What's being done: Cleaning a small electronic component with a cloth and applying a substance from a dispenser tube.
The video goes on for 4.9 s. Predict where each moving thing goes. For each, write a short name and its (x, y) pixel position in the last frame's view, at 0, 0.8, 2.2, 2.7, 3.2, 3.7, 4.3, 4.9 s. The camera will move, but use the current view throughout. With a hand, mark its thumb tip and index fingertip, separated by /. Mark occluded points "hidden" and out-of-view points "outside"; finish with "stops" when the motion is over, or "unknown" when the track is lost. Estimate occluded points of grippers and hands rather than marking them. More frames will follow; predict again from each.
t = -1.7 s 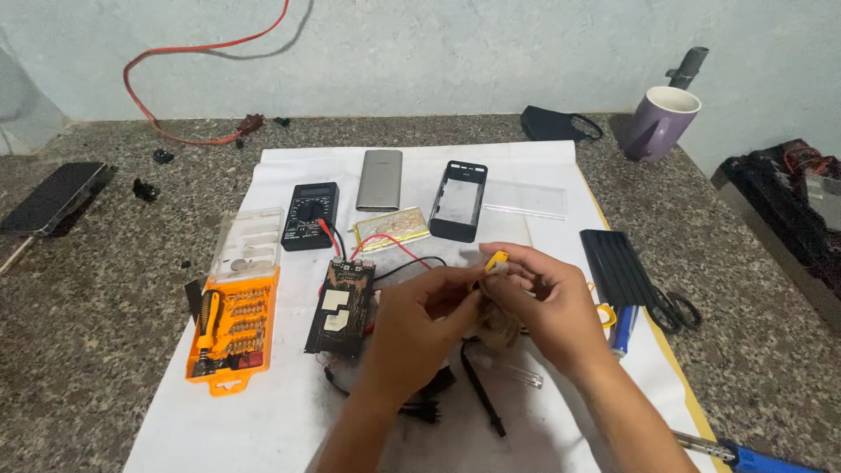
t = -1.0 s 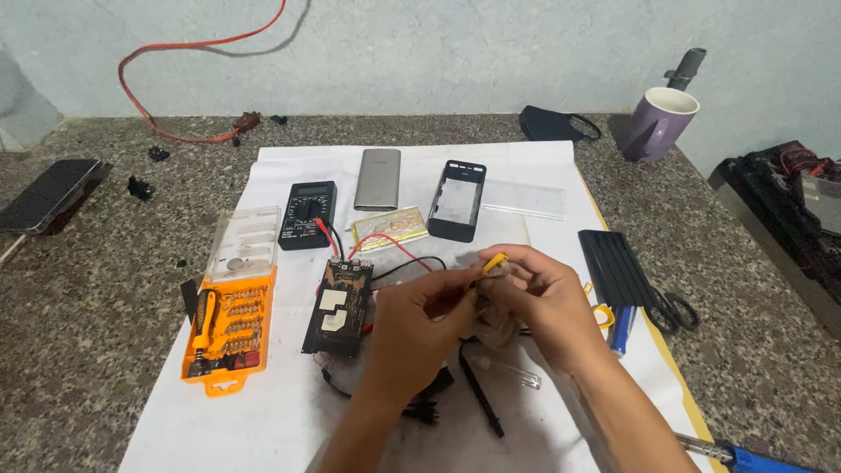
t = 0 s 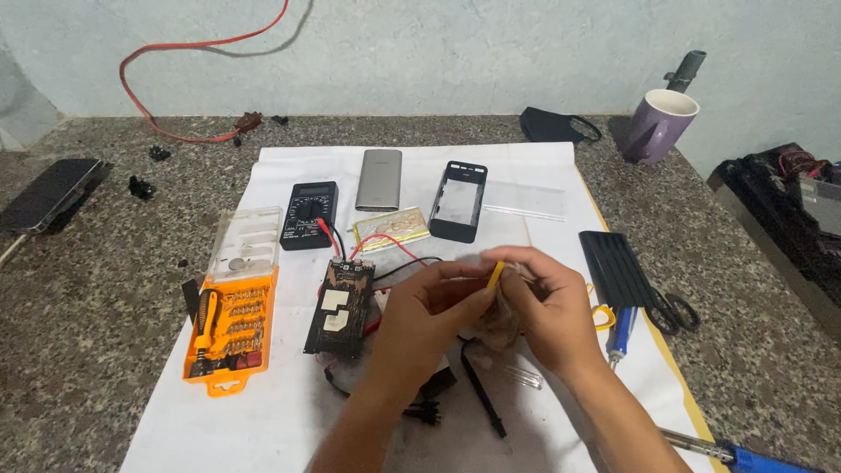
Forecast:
small yellow and black electronic component: (495, 275) (483, 267) (457, 254) (453, 257) (486, 256) (490, 261) (501, 270) (498, 268)
crumpled beige cloth: (497, 325) (486, 325) (492, 305) (480, 322) (489, 309) (491, 312) (485, 322) (488, 319)
left hand: (489, 296)/(490, 269) (479, 295)/(481, 265) (454, 267)/(450, 242) (457, 269)/(438, 223) (460, 263)/(486, 257) (477, 272)/(480, 261) (479, 282)/(489, 265) (484, 287)/(492, 271)
right hand: (501, 270)/(485, 257) (487, 279)/(488, 277) (507, 272)/(499, 262) (485, 291)/(484, 263) (503, 266)/(501, 255) (502, 276)/(500, 260) (490, 284)/(481, 263) (502, 281)/(488, 263)

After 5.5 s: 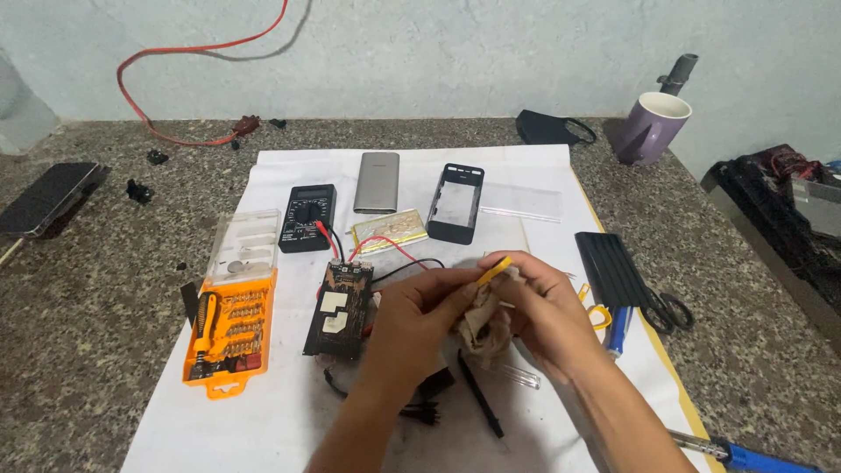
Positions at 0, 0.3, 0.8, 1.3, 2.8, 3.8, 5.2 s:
small yellow and black electronic component: (493, 272) (494, 272) (498, 268) (491, 271) (488, 275) hidden (457, 290)
crumpled beige cloth: (485, 322) (478, 329) (482, 323) (486, 318) (506, 288) (473, 303) (462, 318)
left hand: (476, 290)/(485, 274) (475, 288)/(481, 270) (488, 278)/(486, 262) (484, 285)/(485, 277) (471, 279)/(473, 273) (460, 275)/(460, 276) (453, 286)/(432, 314)
right hand: (493, 287)/(481, 266) (482, 292)/(480, 269) (488, 297)/(483, 266) (505, 269)/(489, 261) (542, 248)/(559, 244) (484, 288)/(480, 277) (438, 326)/(455, 315)

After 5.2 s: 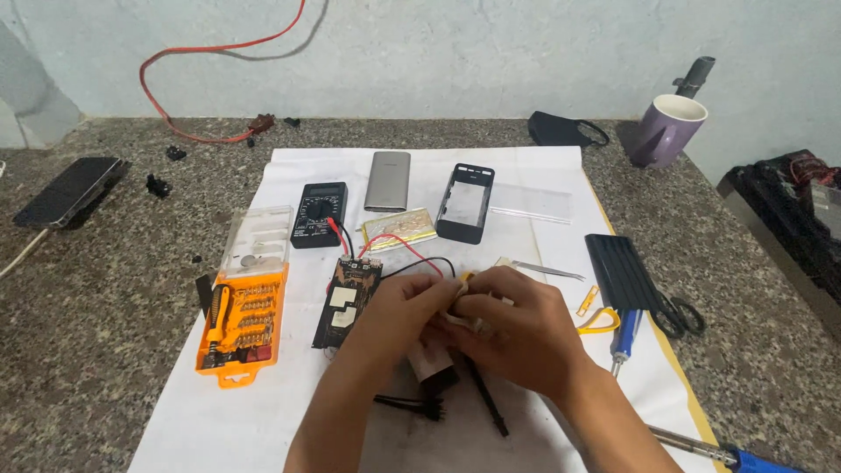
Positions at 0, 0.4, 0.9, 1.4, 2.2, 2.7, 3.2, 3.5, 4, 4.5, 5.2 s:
small yellow and black electronic component: (464, 288) (456, 298) (460, 303) (462, 285) (480, 261) (486, 269) (475, 266) (473, 266) (472, 260) (476, 264) (478, 265)
crumpled beige cloth: (468, 315) (475, 314) (487, 307) (488, 289) (479, 315) (480, 316) (483, 303) (480, 304) (475, 315) (479, 309) (473, 313)
left hand: (460, 284)/(438, 311) (459, 291)/(445, 318) (460, 298)/(447, 320) (465, 278)/(475, 292) (464, 278)/(472, 262) (465, 282)/(485, 259) (467, 281)/(476, 274) (462, 281)/(474, 266) (460, 271)/(470, 260) (465, 279)/(474, 269) (458, 280)/(475, 262)
right hand: (444, 323)/(461, 312) (446, 330)/(462, 313) (447, 328)/(463, 320) (451, 325)/(470, 311) (469, 292)/(466, 293) (483, 287)/(482, 282) (500, 285)/(488, 270) (493, 285)/(479, 275) (482, 289)/(466, 281) (497, 283)/(486, 267) (494, 268)/(506, 289)

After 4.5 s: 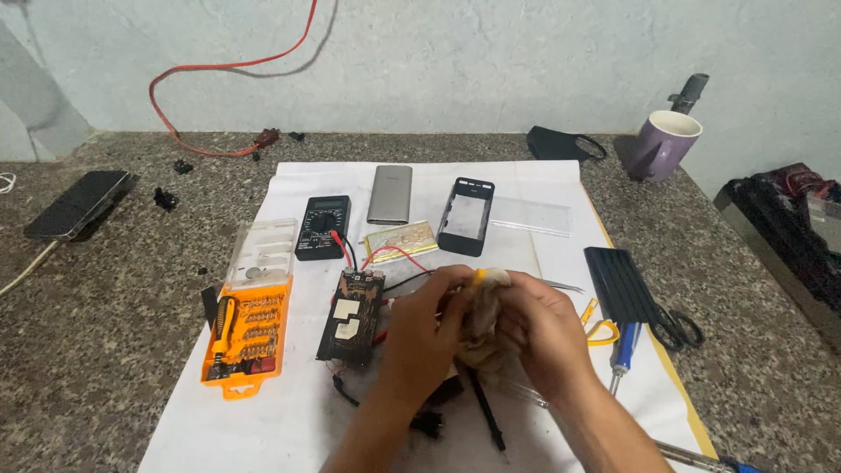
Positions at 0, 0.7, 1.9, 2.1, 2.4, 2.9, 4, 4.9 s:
small yellow and black electronic component: (478, 277) (480, 278) (452, 271) (464, 277) (471, 282) (462, 278) (469, 279) (453, 274)
crumpled beige cloth: (482, 322) (476, 326) (463, 325) (469, 329) (479, 333) (473, 330) (476, 334) (472, 325)
left hand: (468, 293)/(477, 282) (461, 293)/(478, 275) (457, 283)/(455, 263) (459, 291)/(467, 269) (467, 293)/(475, 271) (464, 290)/(466, 266) (459, 294)/(471, 269) (447, 294)/(458, 260)
right hand: (499, 296)/(488, 280) (496, 281)/(508, 302) (457, 317)/(462, 304) (467, 313)/(467, 309) (473, 311)/(466, 297) (481, 303)/(467, 297) (487, 295)/(474, 279) (480, 301)/(465, 287)

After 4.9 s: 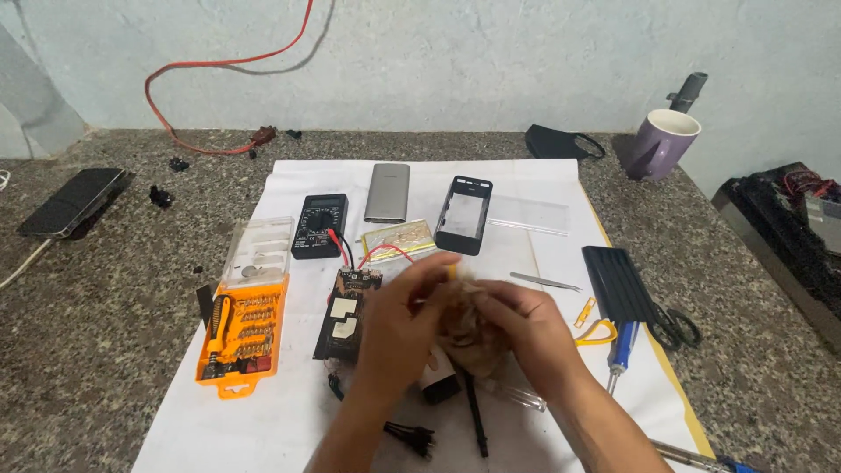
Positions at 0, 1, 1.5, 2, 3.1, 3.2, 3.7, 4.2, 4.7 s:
small yellow and black electronic component: (451, 273) (453, 271) (461, 284) (480, 286) (500, 279) (499, 280) (495, 284) hidden hidden
crumpled beige cloth: (469, 325) (499, 258) (495, 287) (479, 319) (497, 306) (498, 305) (488, 310) (485, 314) (482, 315)
left hand: (445, 293)/(455, 259) (448, 270)/(441, 241) (449, 276)/(453, 256) (475, 288)/(476, 277) (494, 315)/(512, 302) (495, 319)/(513, 296) (479, 334)/(501, 318) (482, 337)/(509, 313) (484, 337)/(510, 310)
right hand: (478, 300)/(463, 286) (555, 260)/(538, 243) (517, 286)/(512, 245) (465, 324)/(476, 271) (501, 289)/(489, 276) (507, 280)/(492, 286) (503, 295)/(485, 286) (497, 297)/(490, 288) (494, 304)/(481, 290)

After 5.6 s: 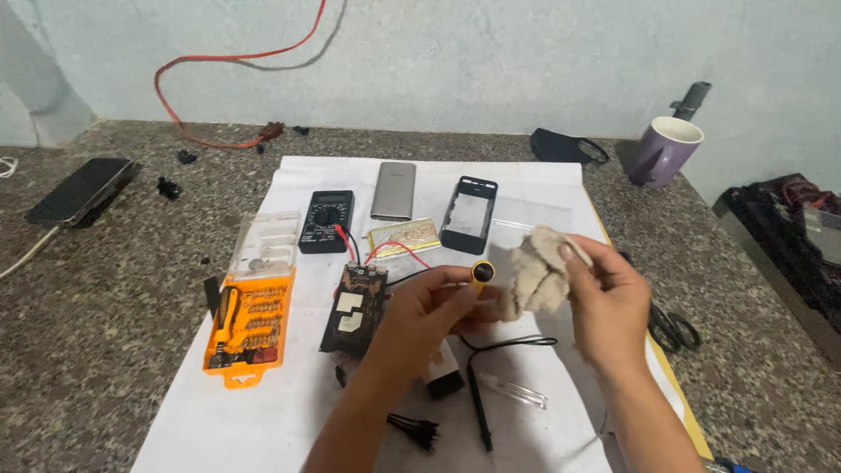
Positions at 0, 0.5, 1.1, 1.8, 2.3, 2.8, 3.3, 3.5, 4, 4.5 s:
small yellow and black electronic component: (481, 279) (487, 290) (495, 305) hidden hidden hidden hidden hidden hidden hidden
crumpled beige cloth: (536, 272) (514, 279) (478, 267) (459, 271) (460, 270) (461, 269) (460, 269) (460, 271) (460, 273) (463, 262)
left hand: (475, 289)/(484, 281) (492, 303)/(484, 270) (486, 293)/(492, 272) (463, 292)/(471, 274) (467, 285)/(477, 261) (479, 300)/(490, 283) (471, 287)/(477, 269) (462, 288)/(469, 251) (465, 290)/(472, 270) (472, 284)/(479, 279)
right hand: (564, 252)/(563, 241) (548, 280)/(553, 254) (507, 278)/(493, 258) (483, 296)/(477, 278) (480, 294)/(477, 282) (486, 297)/(483, 281) (480, 298)/(475, 280) (480, 302)/(473, 287) (488, 320)/(472, 286) (488, 303)/(483, 282)

